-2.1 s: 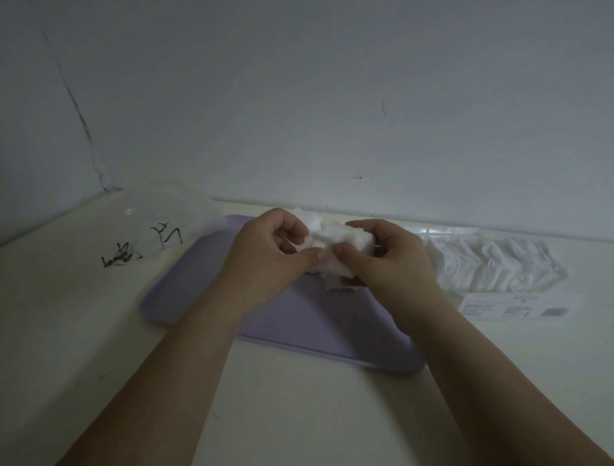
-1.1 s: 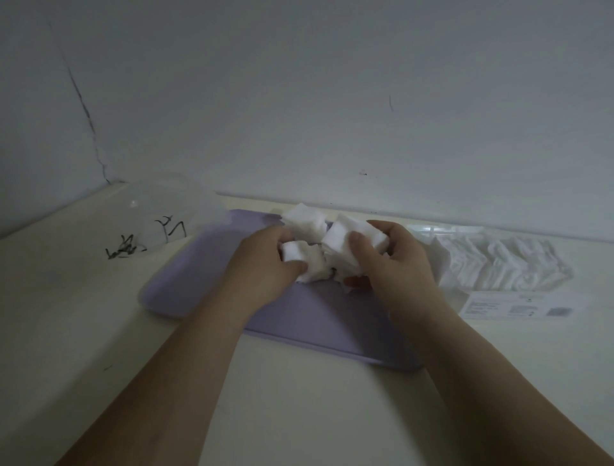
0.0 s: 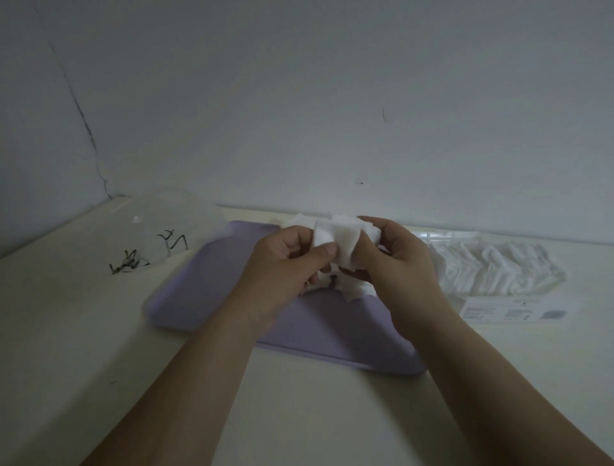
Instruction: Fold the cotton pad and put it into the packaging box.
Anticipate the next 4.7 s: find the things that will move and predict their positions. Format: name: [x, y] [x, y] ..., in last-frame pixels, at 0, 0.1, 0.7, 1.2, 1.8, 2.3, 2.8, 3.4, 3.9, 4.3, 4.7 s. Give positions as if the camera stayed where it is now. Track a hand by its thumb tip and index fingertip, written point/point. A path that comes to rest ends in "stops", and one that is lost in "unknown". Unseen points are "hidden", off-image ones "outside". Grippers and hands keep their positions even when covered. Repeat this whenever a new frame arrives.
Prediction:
cotton pad packaging box: [495, 280] [495, 280] [495, 280] [482, 288] [485, 288] [490, 290] [486, 289] [491, 277] stops
thick stack of white cotton pads: [351, 237] [352, 237] [409, 219] [513, 261] [481, 265] [481, 267] [456, 272] hidden hidden hidden hidden
small stack of white cotton pads: hidden hidden hidden [311, 273] [311, 273] [311, 273] [311, 273] [304, 275] [303, 255] [322, 255] [334, 269]
bunch of white cotton pads: [353, 287] [353, 287] [353, 287] [353, 287] [353, 287] [353, 287] [353, 287] [333, 270] [361, 267] stops
left hand: [328, 249]/[324, 257] [329, 252]/[320, 261] [356, 255]/[351, 258] [485, 287]/[480, 279] [474, 302]/[475, 296] [458, 280]/[456, 276] [429, 277]/[437, 273] [315, 283]/[308, 281] [307, 247]/[301, 238] [322, 254]/[320, 243] [334, 278]/[334, 265]
right hand: [355, 235]/[350, 227] [360, 231]/[350, 227] [411, 222]/[414, 197] [510, 260]/[502, 233] [483, 284]/[480, 237] [486, 279]/[493, 255] [469, 252]/[489, 255] [326, 287]/[325, 267] [358, 265]/[352, 249] [362, 267]/[351, 261] [366, 275]/[354, 249]

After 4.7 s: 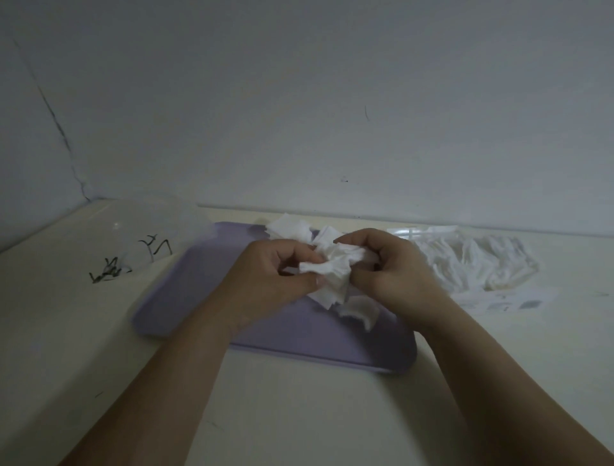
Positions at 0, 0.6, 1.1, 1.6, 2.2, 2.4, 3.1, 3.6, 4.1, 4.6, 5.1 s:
small stack of white cotton pads: [319, 270] [299, 254] [282, 251] [311, 258] hidden hidden hidden hidden hidden hidden hidden
bunch of white cotton pads: [343, 268] [336, 252] [343, 249] [326, 257] [337, 258] [360, 255] [359, 251] [342, 258] [329, 269] [332, 264] [370, 252]
loose white cotton pad: [359, 310] [354, 321] [354, 321] [354, 321] [354, 321] [354, 321] [326, 267] [326, 268] [323, 268] hidden hidden
left hand: [320, 279]/[319, 266] [296, 254]/[306, 239] [279, 249]/[280, 241] [310, 257]/[307, 249] [320, 262]/[317, 259] [333, 272]/[326, 277] [331, 279]/[322, 251] [327, 282]/[323, 243] [327, 278]/[316, 252] [328, 260]/[312, 248] [306, 261]/[309, 257]
right hand: [351, 275]/[338, 250] [353, 239]/[346, 231] [354, 251]/[351, 254] [340, 258]/[329, 261] [331, 262]/[329, 246] [368, 252]/[360, 232] [351, 255]/[361, 234] [343, 265]/[335, 249] [342, 243]/[326, 252] [337, 258]/[330, 242] [380, 247]/[376, 228]

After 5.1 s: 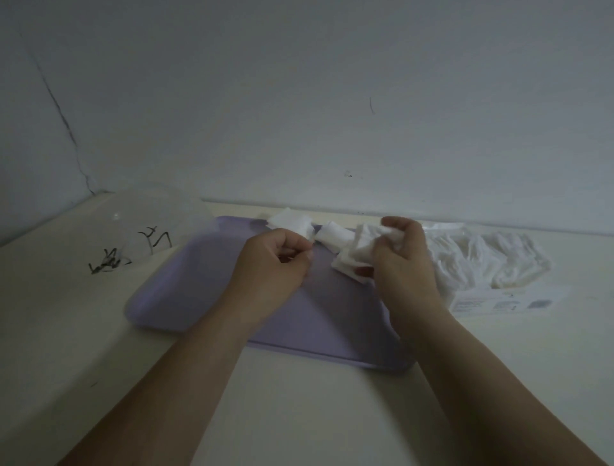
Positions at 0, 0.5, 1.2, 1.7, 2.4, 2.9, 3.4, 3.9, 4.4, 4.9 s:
bunch of white cotton pads: [371, 246] [384, 243] [362, 249] [329, 262] [330, 252] [329, 262] [330, 265] [356, 250] [352, 249] [340, 257]
ruffled stack of white cotton pads: [292, 224] [292, 224] [292, 224] [292, 224] [292, 224] [292, 224] [292, 224] [300, 228] [311, 261] [296, 277]
left hand: [305, 255]/[309, 251] [362, 256]/[343, 265] [317, 279]/[308, 264] [317, 278]/[320, 257] [305, 243]/[306, 232] [314, 257]/[313, 243] [329, 284]/[341, 255] [292, 208]/[274, 214] [313, 257]/[307, 248] [304, 298]/[306, 263]
right hand: [382, 242]/[378, 221] [396, 243]/[401, 218] [360, 252]/[358, 234] [348, 253]/[334, 242] [356, 241]/[340, 248] [329, 247]/[325, 246] [335, 299]/[337, 230] [357, 250]/[369, 223] [354, 250]/[366, 225] [339, 267]/[349, 231]

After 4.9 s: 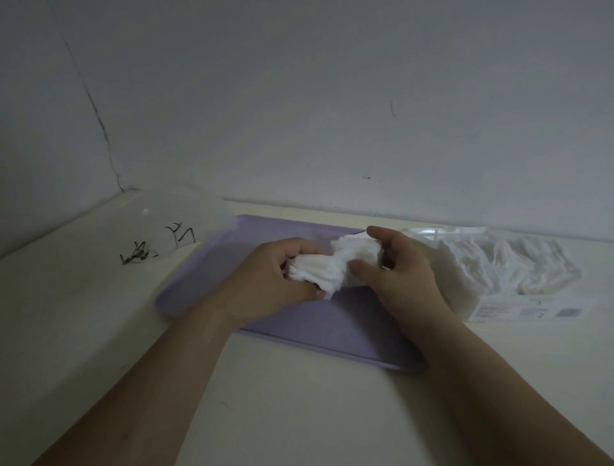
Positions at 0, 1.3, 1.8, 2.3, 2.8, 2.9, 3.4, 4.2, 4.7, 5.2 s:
bunch of white cotton pads: [358, 258] [356, 270] [350, 272] [344, 261] [342, 276] [339, 278] [336, 277] [337, 281] [338, 276] [340, 260]
ruffled stack of white cotton pads: [318, 273] [331, 289] [318, 284] [331, 290] [334, 291] [335, 294] [326, 293] [336, 296] [336, 286] [344, 270]
left hand: [321, 296]/[325, 262] [319, 301]/[329, 273] [301, 294]/[311, 273] [320, 298]/[331, 275] [324, 297]/[330, 268] [325, 297]/[329, 277] [314, 291]/[312, 278] [331, 320]/[325, 245] [359, 321]/[334, 237] [336, 276]/[341, 247]
right hand: [357, 267]/[368, 232] [350, 265]/[351, 249] [353, 277]/[349, 250] [348, 274]/[344, 250] [344, 266]/[343, 247] [343, 263]/[338, 250] [343, 283]/[339, 252] [341, 310]/[336, 249] [346, 305]/[333, 241] [352, 294]/[352, 232]

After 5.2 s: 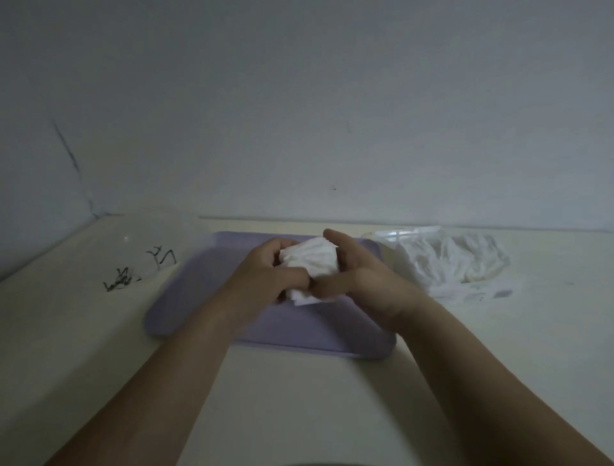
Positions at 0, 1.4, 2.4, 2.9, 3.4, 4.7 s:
cotton pad packaging box: [445, 267] [463, 269] [441, 274] [441, 274] [452, 275] [434, 267]
bunch of white cotton pads: [310, 268] [462, 258] hidden hidden hidden hidden
square white cotton pad: [330, 247] [330, 247] [332, 247] [457, 217] hidden hidden
left hand: [306, 283]/[310, 257] [444, 284]/[460, 279] [326, 251]/[322, 244] [452, 238]/[447, 216] [419, 243]/[415, 243] [417, 259]/[429, 250]
right hand: [321, 297]/[319, 242] [464, 258]/[493, 258] [437, 267]/[460, 274] [452, 230]/[453, 215] [499, 267]/[511, 276] [444, 257]/[436, 267]

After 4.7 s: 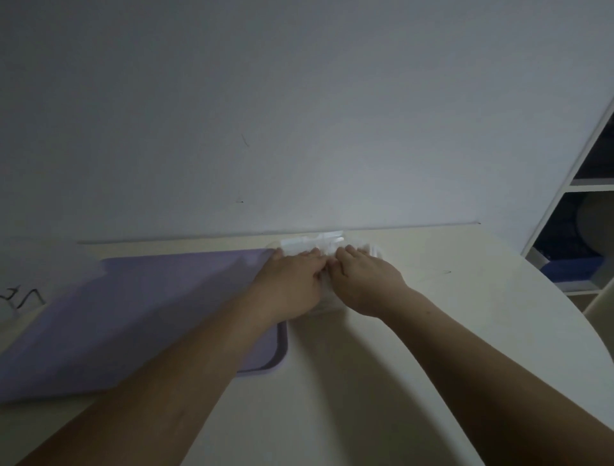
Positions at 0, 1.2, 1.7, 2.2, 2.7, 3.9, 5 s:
cotton pad packaging box: [329, 274] [327, 266] [349, 279] [341, 284] [341, 287] [347, 276] [336, 266]
left hand: [315, 268]/[328, 256] [295, 255]/[299, 234] [310, 266]/[288, 236] [298, 290]/[307, 266] [315, 299]/[307, 265] [323, 285]/[320, 285] [267, 298]/[272, 266]
right hand: [334, 263]/[338, 272] [328, 251]/[321, 243] [400, 256]/[404, 240] [392, 259]/[390, 249] [391, 261]/[391, 248] [357, 288]/[369, 259] [280, 303]/[272, 296]

